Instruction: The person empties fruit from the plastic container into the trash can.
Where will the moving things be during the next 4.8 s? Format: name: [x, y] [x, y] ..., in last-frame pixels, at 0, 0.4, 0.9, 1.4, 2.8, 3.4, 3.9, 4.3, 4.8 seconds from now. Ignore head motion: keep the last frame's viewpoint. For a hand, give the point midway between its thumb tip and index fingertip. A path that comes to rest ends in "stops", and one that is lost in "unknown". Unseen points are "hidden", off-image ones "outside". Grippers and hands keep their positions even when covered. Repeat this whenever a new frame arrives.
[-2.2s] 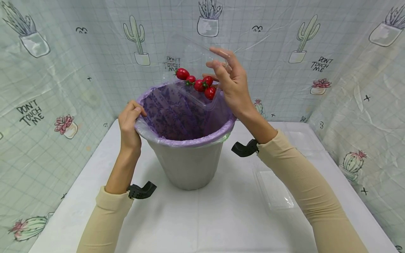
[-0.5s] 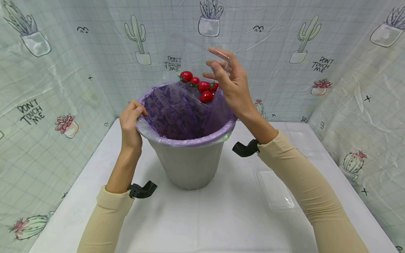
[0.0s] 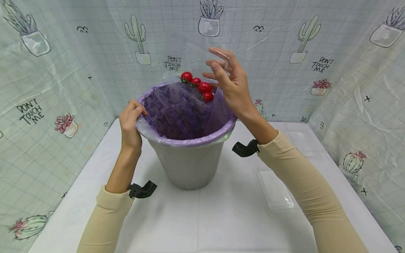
clear plastic container: [196, 70] [196, 69] [196, 69] [196, 69] [196, 67] [208, 61] [260, 55] [272, 96] [270, 120]
right hand: [212, 57] [211, 57] [212, 57] [212, 57] [212, 56] [229, 47] [282, 49] [288, 83] [285, 109]

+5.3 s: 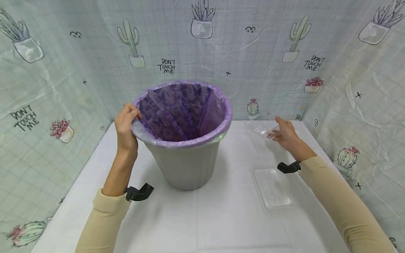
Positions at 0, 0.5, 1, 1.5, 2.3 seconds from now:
clear plastic container: [263, 127] [261, 134] [260, 137] stops
right hand: [280, 119] [278, 123] [275, 132] [272, 138] unknown

